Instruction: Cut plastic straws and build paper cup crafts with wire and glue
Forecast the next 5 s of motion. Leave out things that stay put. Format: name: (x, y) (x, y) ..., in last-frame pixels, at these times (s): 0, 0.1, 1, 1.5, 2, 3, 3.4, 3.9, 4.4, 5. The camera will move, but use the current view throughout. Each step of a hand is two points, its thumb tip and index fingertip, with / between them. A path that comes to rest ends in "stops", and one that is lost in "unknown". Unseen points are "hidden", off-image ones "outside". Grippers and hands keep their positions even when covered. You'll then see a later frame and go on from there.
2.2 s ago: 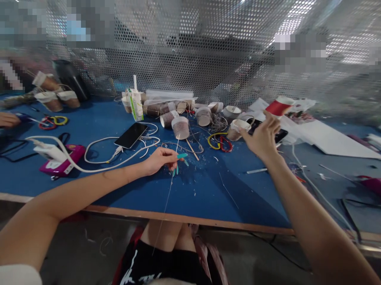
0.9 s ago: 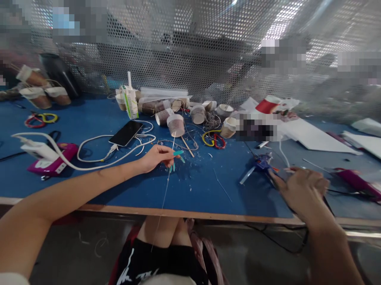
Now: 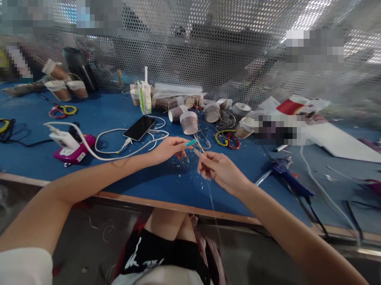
thin metal wire: (210, 190) (227, 176) (224, 152) (222, 154) (224, 152) (222, 156) stops
left hand: (191, 145)/(191, 147) (186, 141)/(187, 142) (178, 171)/(183, 142) (169, 171)/(182, 156) (179, 156)/(186, 142) (164, 183)/(183, 163) (164, 181)/(176, 169) (163, 176)/(172, 168) (161, 160)/(157, 166) (165, 157)/(167, 158)
right hand: (197, 154)/(204, 164) (211, 145)/(217, 156) (217, 152)/(216, 158) (218, 154)/(216, 158) (219, 152)/(217, 154) (216, 155)/(216, 159) stops

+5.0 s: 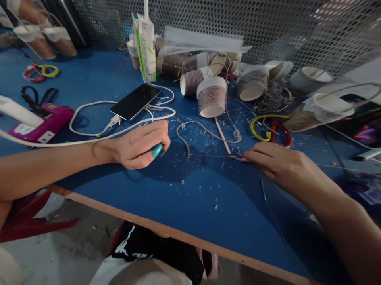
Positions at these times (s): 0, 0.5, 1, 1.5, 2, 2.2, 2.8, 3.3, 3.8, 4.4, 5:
thin metal wire: (260, 160) (260, 160) (260, 160) (260, 160) (260, 160) (260, 160) (260, 159) (264, 159) (264, 156) (271, 153) (265, 155)
piece of brown twine: (198, 123) (198, 123) (198, 123) (198, 123) (198, 123) (198, 123) (198, 123) (198, 123) (200, 123) (213, 121) (209, 122)
left hand: (159, 153)/(164, 154) (173, 162)/(184, 139) (169, 147)/(181, 148) (156, 146)/(162, 149) (169, 153)/(172, 144) (173, 151)/(179, 139) (173, 147)/(179, 141) (163, 136)/(174, 128) (167, 150)/(174, 130) (167, 150)/(171, 131) (189, 145)/(197, 102)
right hand: (248, 158)/(243, 162) (247, 158)/(246, 163) (247, 157)/(245, 162) (247, 157)/(244, 162) (251, 156)/(243, 160) (254, 156)/(244, 160) (256, 155)/(244, 159) (251, 156)/(247, 159) (258, 152)/(251, 157) (269, 146)/(260, 158) (261, 150)/(251, 161)

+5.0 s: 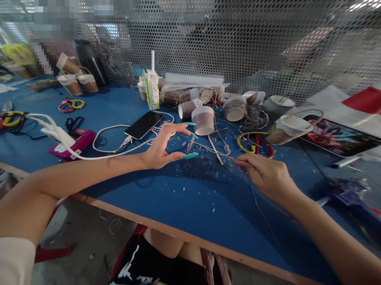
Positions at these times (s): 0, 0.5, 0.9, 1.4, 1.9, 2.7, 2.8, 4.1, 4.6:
left hand: (186, 157)/(189, 127) (190, 152)/(191, 131) (189, 151)/(189, 138) (189, 153)/(187, 152) stops
right hand: (241, 160)/(237, 169) (233, 160)/(235, 168) (229, 162)/(236, 167) (238, 160)/(234, 166) (237, 160)/(232, 167) (239, 161)/(234, 168) (240, 161)/(235, 168) (244, 160)/(238, 170) (232, 164)/(234, 172)

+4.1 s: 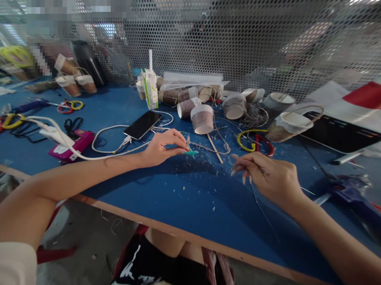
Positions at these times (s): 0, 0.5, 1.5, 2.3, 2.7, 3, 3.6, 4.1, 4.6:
thin metal wire: (248, 163) (245, 165) (246, 166) (245, 166) (245, 167) (247, 167) (242, 168) (246, 165) (238, 169)
right hand: (244, 158)/(238, 168) (232, 162)/(234, 170) (237, 160)/(232, 167) (234, 163)/(238, 172) (233, 162)/(232, 169) (236, 161)/(230, 167) (233, 161)/(227, 171) (233, 161)/(228, 172) (230, 160)/(226, 173)

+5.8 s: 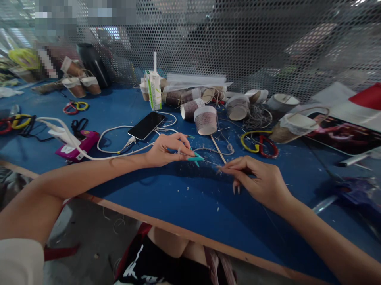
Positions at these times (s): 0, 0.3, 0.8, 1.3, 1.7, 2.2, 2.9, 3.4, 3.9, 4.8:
left hand: (192, 160)/(193, 158) (191, 159)/(194, 156) (191, 160)/(195, 156) (191, 159)/(192, 156) (190, 155)/(193, 151) (191, 156)/(194, 150) (192, 154)/(193, 149) (192, 155)/(194, 149) (192, 156)/(192, 152) (191, 155)/(191, 151)
right hand: (226, 168)/(227, 174) (230, 165)/(227, 172) (235, 164)/(227, 170) (225, 167)/(232, 170) (237, 162)/(230, 168) (234, 160)/(230, 170) (234, 163)/(232, 170) (235, 161)/(230, 172) (232, 164)/(229, 167) (227, 165)/(230, 167)

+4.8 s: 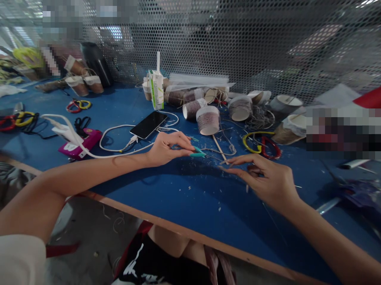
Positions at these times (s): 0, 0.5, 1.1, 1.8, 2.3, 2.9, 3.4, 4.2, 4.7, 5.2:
thin metal wire: (244, 169) (244, 167) (249, 157) (248, 163) (247, 165) (260, 173) (253, 169) (250, 172) (254, 176) (256, 175)
left hand: (194, 155)/(194, 151) (195, 154)/(194, 151) (192, 150)/(194, 145) (193, 148)/(192, 146) (194, 151)/(193, 143) (195, 151)/(193, 147) (197, 156)/(195, 142) (196, 153)/(192, 142) (197, 157)/(195, 143) (197, 154)/(192, 136)
right hand: (230, 165)/(232, 168) (229, 164)/(229, 166) (233, 156)/(227, 156) (222, 158)/(222, 158) (227, 155)/(221, 158) (212, 162)/(216, 158) (215, 161)/(215, 158) (213, 163)/(215, 163) (213, 161)/(214, 160) (213, 163)/(217, 162)

